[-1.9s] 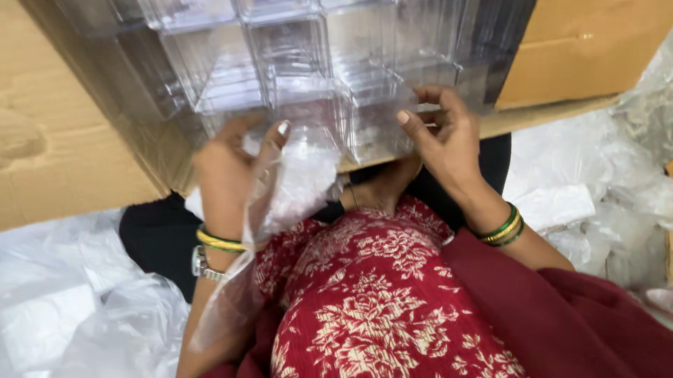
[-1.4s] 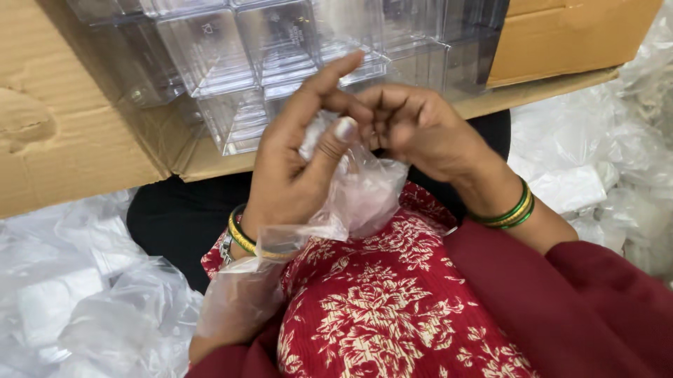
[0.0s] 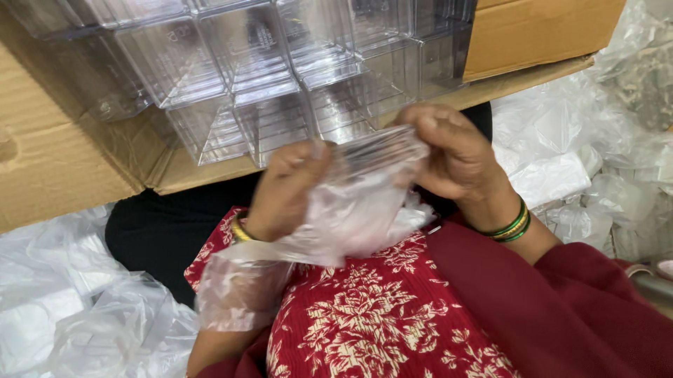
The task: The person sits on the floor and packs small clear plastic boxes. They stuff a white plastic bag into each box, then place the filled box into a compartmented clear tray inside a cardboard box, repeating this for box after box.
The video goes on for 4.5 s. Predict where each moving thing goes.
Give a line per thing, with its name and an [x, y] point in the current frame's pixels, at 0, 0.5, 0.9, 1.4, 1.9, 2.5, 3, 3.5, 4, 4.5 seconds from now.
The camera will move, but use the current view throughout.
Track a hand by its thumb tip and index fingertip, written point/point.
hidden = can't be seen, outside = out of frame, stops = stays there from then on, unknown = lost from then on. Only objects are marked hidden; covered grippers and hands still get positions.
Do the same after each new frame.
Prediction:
bunch of white plastic bags: [373, 220] [343, 203] [350, 189] [349, 195] [354, 183] [283, 152] [298, 182] [269, 229] [299, 179] [298, 188]
thin translucent plastic bag: [305, 226] [302, 102] [330, 114] [420, 146] [603, 56] hidden hidden hidden hidden hidden
clear plastic box: hidden hidden [347, 101] [414, 128] [613, 60] hidden hidden hidden hidden hidden
thin translucent plastic bag: hidden hidden hidden hidden hidden hidden [307, 175] [276, 198] [312, 146] [311, 111]
clear plastic box: hidden hidden hidden hidden hidden hidden hidden hidden [272, 88] [292, 86]
left hand: [317, 144]/[335, 169] [329, 115]/[316, 125] [345, 126]/[339, 124] [354, 111]/[355, 108] [354, 73]/[345, 77] [348, 71]/[347, 64] [283, 105]/[272, 109] [228, 171]/[235, 180] [257, 112]/[242, 117] [251, 93]/[245, 85]
right hand: [414, 124]/[412, 148] [381, 84]/[370, 63] [401, 102]/[386, 76] [429, 137]/[389, 96] [630, 30]/[624, 18] [606, 40]/[632, 32] [316, 119]/[312, 106] [284, 144]/[287, 157] [322, 87]/[319, 63] [333, 61]/[323, 48]

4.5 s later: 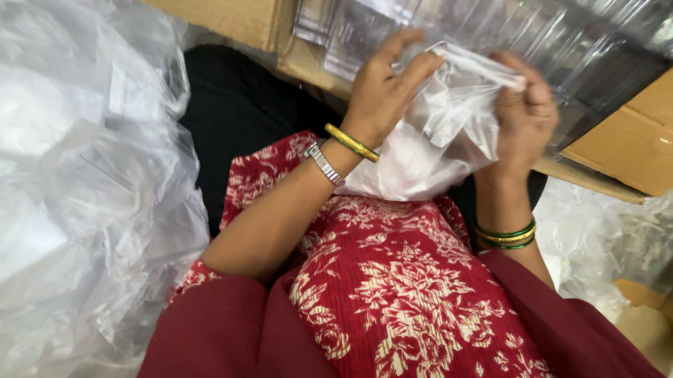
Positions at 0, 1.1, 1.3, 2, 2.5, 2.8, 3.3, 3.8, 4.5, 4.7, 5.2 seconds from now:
bunch of white plastic bags: [400, 163] hidden hidden [349, 135] [377, 182] [380, 189] [390, 187] [338, 133] [332, 99] [341, 115] [424, 197]
clear plastic box: hidden hidden hidden hidden [365, 19] [365, 19] [365, 19] [365, 19] [374, 15] [404, 43] [475, 109]

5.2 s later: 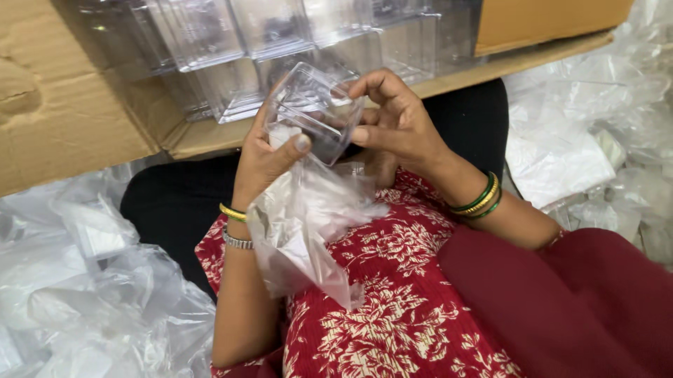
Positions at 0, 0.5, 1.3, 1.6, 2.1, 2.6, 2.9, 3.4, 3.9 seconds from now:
bunch of white plastic bags: [331, 200] [387, 199] [426, 170] [365, 149] [352, 153] [260, 181] [260, 155] [325, 116] [315, 110]
clear plastic box: [313, 110] [370, 131] [543, 144] hidden hidden hidden hidden hidden hidden
thin translucent plastic bag: [294, 242] [351, 248] [333, 231] [310, 236] [294, 221] [281, 235] [284, 205] [304, 177] [297, 182]
left hand: [307, 139]/[290, 82] [380, 152]/[353, 95] [456, 188]/[455, 146] [404, 136]/[390, 144] [388, 133]/[372, 133] [373, 128]/[346, 113] [372, 125]/[347, 105] [359, 119]/[351, 97] [347, 106]/[329, 85]
right hand: [355, 137]/[353, 99] [408, 158]/[403, 122] [558, 166]/[586, 123] [632, 231]/[654, 218] [632, 215]/[642, 212] [377, 140]/[362, 119] [367, 135]/[350, 101] [375, 91]/[370, 71] [356, 90]/[348, 54]

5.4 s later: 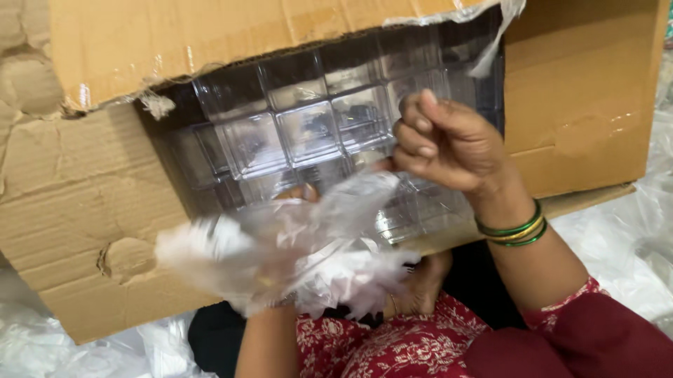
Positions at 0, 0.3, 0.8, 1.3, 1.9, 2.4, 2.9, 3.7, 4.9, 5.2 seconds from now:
bunch of white plastic bags: [352, 275] [334, 228] [309, 149] [307, 155] [309, 140] [421, 335] [427, 349] [457, 352] [400, 345] [363, 281]
thin translucent plastic bag: [263, 242] [256, 192] [315, 85] [294, 85] [309, 92] [421, 269] [530, 296] [658, 251] stops
clear plastic box: hidden hidden hidden hidden [313, 80] [425, 249] [535, 291] [655, 246] stops
thin translucent plastic bag: hidden hidden hidden hidden hidden hidden hidden outside [411, 298] [361, 186]
left hand: [301, 200]/[309, 206] [298, 157]/[301, 162] [270, 67]/[262, 77] [267, 70]/[270, 59] [267, 79]/[251, 73] [381, 238]/[388, 233] [436, 278]/[423, 260] [432, 298]/[441, 263] [366, 269]/[362, 270] [330, 160]/[325, 178]
right hand: [434, 94]/[430, 126] [352, 102]/[329, 125] [327, 14]/[329, 0] [275, 30]/[273, 10] [349, 69]/[333, 29] [456, 218]/[427, 209] [569, 261]/[557, 257] [475, 344]/[481, 313] [462, 231]/[460, 233] [384, 143]/[388, 109]

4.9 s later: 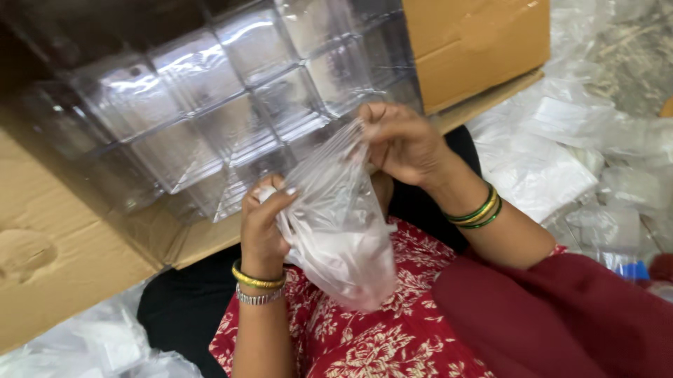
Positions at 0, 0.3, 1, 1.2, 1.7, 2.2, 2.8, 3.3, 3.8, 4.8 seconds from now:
bunch of white plastic bags: [336, 252] [292, 204] [295, 164] [336, 180] [364, 225] [338, 228] [346, 233] [338, 249] [338, 250] [336, 243]
thin translucent plastic bag: [336, 205] [267, 108] [270, 79] [312, 112] [323, 175] [307, 166] [284, 185] [259, 243] [247, 249] [251, 248]
clear plastic box: hidden hidden hidden hidden [320, 148] [321, 156] [303, 169] [295, 170] [297, 171] [305, 171]
clear plastic box lid: hidden hidden hidden hidden hidden hidden [328, 160] [374, 117] [376, 118] [357, 132]
left hand: [290, 190]/[285, 191] [220, 81]/[225, 105] [216, 48]/[221, 75] [257, 94]/[276, 97] [287, 147]/[315, 146] [254, 137]/[301, 147] [262, 163]/[297, 141] [256, 182]/[296, 152] [263, 193]/[299, 151] [303, 180]/[298, 148]
right hand: [368, 124]/[369, 128] [282, 56]/[270, 11] [286, 33]/outside [334, 70]/[324, 36] [324, 166]/[343, 91] [343, 196]/[360, 101] [320, 212]/[310, 120] [401, 106]/[355, 75] [430, 95]/[346, 89] [369, 171]/[348, 87]

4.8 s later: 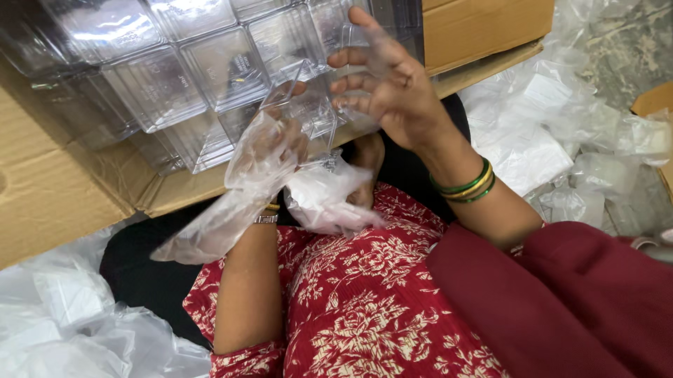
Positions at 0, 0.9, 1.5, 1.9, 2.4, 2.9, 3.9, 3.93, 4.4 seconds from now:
bunch of white plastic bags: [326, 196] [327, 198] [318, 193] [279, 199] [328, 195] [352, 187] [352, 152] [354, 152] [345, 170]
thin translucent plastic bag: [237, 194] [242, 197] [289, 202] [325, 188] [385, 138] [366, 116] [569, 78] [566, 79] [569, 104]
clear plastic box lid: [363, 68] [316, 109] hidden hidden hidden hidden hidden hidden hidden
clear plastic box: hidden hidden hidden hidden [333, 95] [346, 99] [578, 74] [575, 76] [563, 103]
left hand: [298, 124]/[293, 95] [294, 130]/[306, 96] [304, 130]/[302, 122] [333, 140]/[324, 137] [306, 121]/[299, 129] [305, 102]/[314, 112] [299, 108]/[296, 70] [299, 111]/[294, 70] [287, 125]/[292, 81]
right hand: [374, 107]/[356, 21] [306, 156]/[302, 72] [338, 147]/[316, 136] [347, 163]/[334, 148] [373, 83]/[364, 76] [375, 77]/[364, 63] [621, 70]/[620, 66] [618, 64]/[631, 59] [340, 136]/[345, 127]

